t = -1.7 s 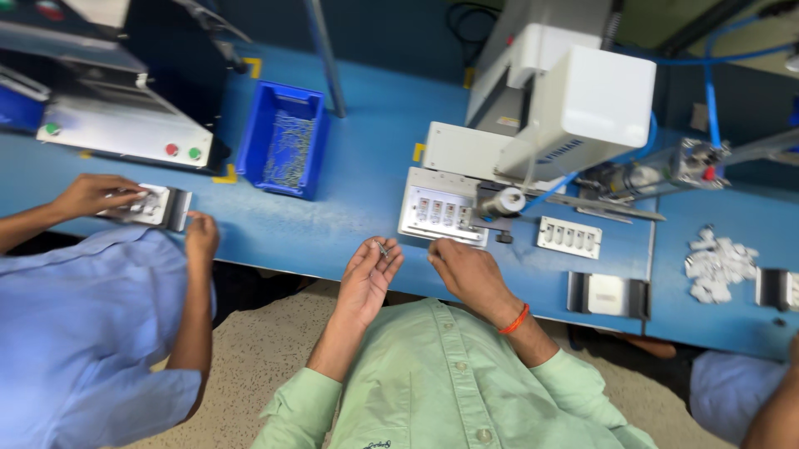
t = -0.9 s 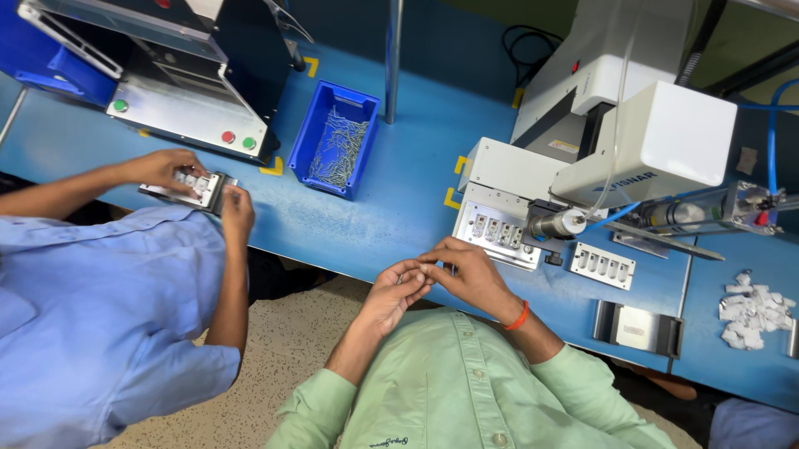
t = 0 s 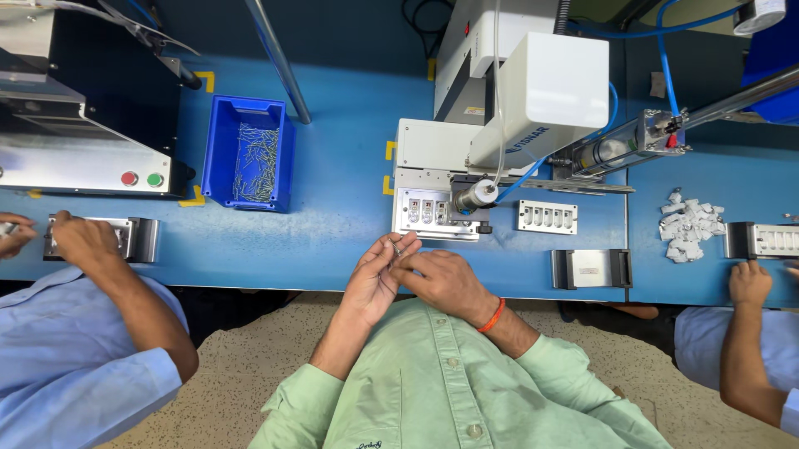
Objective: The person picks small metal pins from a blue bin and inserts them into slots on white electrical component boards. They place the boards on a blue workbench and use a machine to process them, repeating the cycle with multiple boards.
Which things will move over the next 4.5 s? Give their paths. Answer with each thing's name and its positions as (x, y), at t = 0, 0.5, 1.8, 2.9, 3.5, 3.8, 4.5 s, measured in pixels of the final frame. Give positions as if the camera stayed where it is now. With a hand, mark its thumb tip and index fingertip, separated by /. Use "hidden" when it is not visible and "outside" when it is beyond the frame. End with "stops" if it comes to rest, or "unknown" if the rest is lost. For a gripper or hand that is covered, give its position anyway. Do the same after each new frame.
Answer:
bunch of small metal pins: (398, 252) (407, 248) (431, 253) (466, 242) (419, 265) (446, 256) (451, 242)
left hand: (387, 243)/(399, 238) (393, 243)/(404, 238) (424, 241)/(428, 262) (458, 235)/(464, 251) (422, 266)/(430, 250) (445, 261)/(453, 231) (439, 253)/(445, 227)
right hand: (402, 281)/(396, 271) (415, 257)/(418, 246) (483, 216)/(485, 209) (484, 242)/(482, 233) (475, 210)/(479, 203) (464, 257)/(462, 240) (476, 247)/(479, 238)

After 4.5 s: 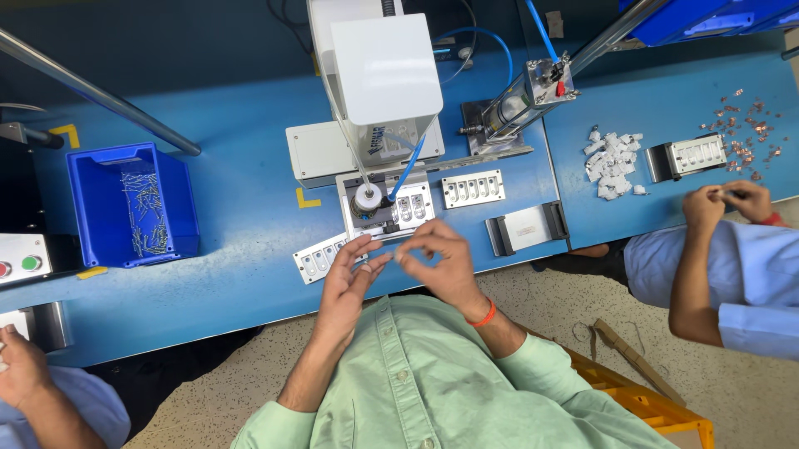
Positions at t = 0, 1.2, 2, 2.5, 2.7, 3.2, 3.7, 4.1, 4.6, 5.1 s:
metal slotted board loaded with white components: (390, 208) (390, 208) (390, 208) (390, 208) (390, 208) (390, 208) (368, 209) (363, 213) (315, 230) (159, 235)
bunch of small metal pins: (376, 256) (359, 281) (312, 274) (318, 262) (317, 259) hidden hidden hidden hidden hidden
left hand: (369, 268)/(370, 239) (359, 287)/(350, 265) (312, 277)/(305, 266) (324, 264)/(317, 256) (320, 263)/(313, 250) (301, 283)/(277, 263) (320, 300)/(281, 265) (326, 304)/(285, 268) (316, 308)/(276, 273) (320, 309)/(277, 274)
right hand: (400, 256)/(401, 247) (366, 283)/(357, 273) (332, 226)/(330, 223) (321, 270)/(314, 261) (322, 261)/(316, 251) (324, 224)/(324, 217) (356, 245)/(341, 198) (359, 248)/(345, 203) (306, 266)/(286, 216) (163, 262)/(138, 220)

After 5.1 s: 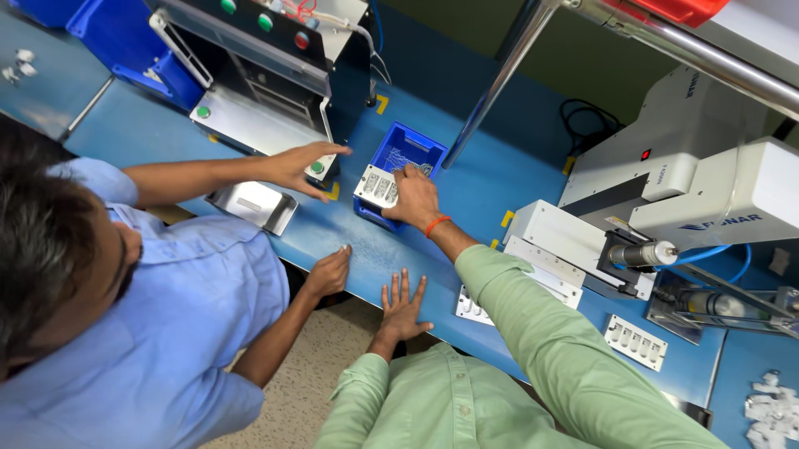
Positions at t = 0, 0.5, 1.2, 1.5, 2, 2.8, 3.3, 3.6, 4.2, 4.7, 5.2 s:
metal slotted board loaded with white components: (385, 190) (271, 179) stops
empty metal slotted board: (481, 309) (494, 296) (600, 311) (646, 328) (677, 334) stops
empty metal slotted board: (635, 342) (635, 342) (681, 344) (726, 365) (739, 366) stops
bunch of small metal pins: hidden hidden hidden hidden hidden (398, 181) (398, 180) (404, 182) (508, 281) (569, 321) (557, 317)
left hand: (431, 329)/(422, 276) (420, 317)/(411, 270) (424, 311)/(418, 256) (420, 310)/(415, 254) (404, 205)/(406, 197) (400, 161)/(404, 165) (400, 173)/(401, 161) (401, 171)/(409, 160) (512, 280)/(512, 242) (564, 327)/(576, 307) (558, 320)/(563, 311)
right hand: (386, 212)/(396, 173) (443, 313)/(439, 293) (580, 323)/(576, 300) (620, 336)/(614, 312) (520, 364)/(554, 326) (524, 364)/(560, 325) (523, 363)/(558, 326) (523, 363)/(557, 326) (563, 341)/(565, 327) (586, 329)/(586, 318) (601, 333)/(587, 328)

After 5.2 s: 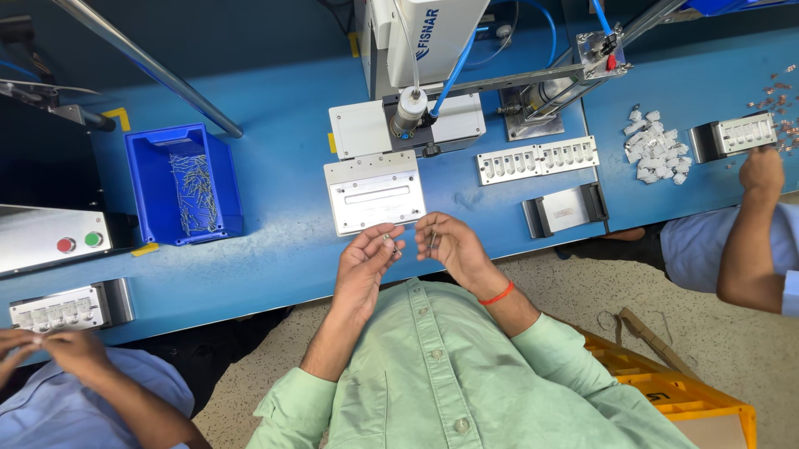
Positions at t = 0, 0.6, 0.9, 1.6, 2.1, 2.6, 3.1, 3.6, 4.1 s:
bunch of small metal pins: (388, 238) (394, 241) (383, 238) (395, 247) (385, 240) (394, 242) (397, 238) (399, 239) (407, 241)
right hand: (434, 222)/(420, 227) (404, 245)/(402, 232) (423, 231)/(415, 234) (403, 254)/(404, 247) (415, 246)/(408, 254) (399, 249)/(402, 238) (410, 233)/(403, 235) (416, 230)/(407, 236) (420, 239)/(413, 234)

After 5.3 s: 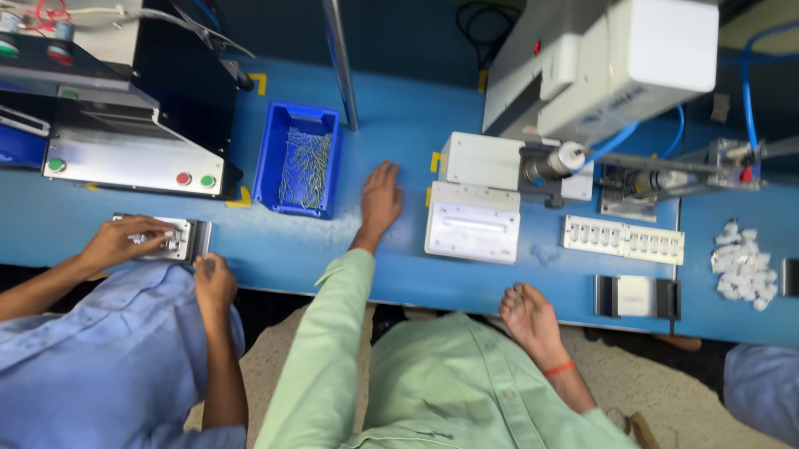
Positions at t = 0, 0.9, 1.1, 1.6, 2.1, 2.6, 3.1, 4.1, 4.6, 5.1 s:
empty metal slotted board: hidden hidden hidden hidden hidden hidden hidden (450, 269) (542, 241) (549, 238)
bunch of small metal pins: (517, 297) (504, 308) (492, 304) hidden hidden hidden hidden hidden (402, 289) (421, 291)
left hand: (399, 191)/(397, 166) (444, 230)/(438, 200) (435, 242)/(435, 222) (464, 254)/(474, 261) (465, 253)/(476, 258) (438, 269)/(436, 286) (397, 280)/(412, 299) (402, 293)/(411, 296) (402, 276)/(409, 270) (422, 274)/(427, 268)
right hand: (528, 286)/(522, 291) (513, 295)/(508, 307) (498, 287)/(492, 297) (506, 270)/(496, 262) (515, 285)/(509, 267) (520, 286)/(531, 253) (525, 289)/(535, 252) (444, 292)/(437, 256) (536, 247)/(523, 221) (541, 242)/(535, 218)

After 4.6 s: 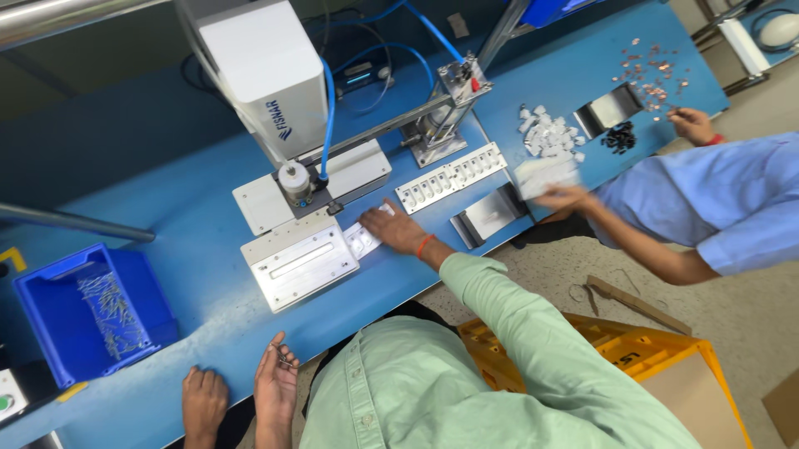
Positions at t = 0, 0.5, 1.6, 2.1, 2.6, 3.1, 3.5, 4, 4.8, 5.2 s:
empty metal slotted board: (368, 234) (374, 227) (425, 193) stops
metal slotted board loaded with white components: (547, 176) (547, 176) (497, 210) (398, 254) (260, 299) (268, 306) (298, 271) stops
bunch of small metal pins: (283, 358) (301, 347) (301, 347) (307, 345) (303, 357) (308, 341) (307, 361) (306, 374) hidden hidden
left hand: (273, 347)/(283, 334) (289, 333)/(297, 320) (288, 338)/(295, 325) (299, 335)/(308, 326) (293, 346)/(302, 337) (298, 337)/(307, 327) (290, 351)/(300, 340) (288, 370)/(295, 358) (295, 339)/(295, 325) (309, 333)/(296, 305)
right hand: (385, 233)/(359, 220) (387, 225)/(368, 209) (463, 234)/(449, 196) (442, 247)/(410, 210) (316, 287)/(282, 251) (321, 303)/(286, 254) (334, 281)/(311, 235) (310, 124)/(303, 100) (413, 326)/(396, 292) outside

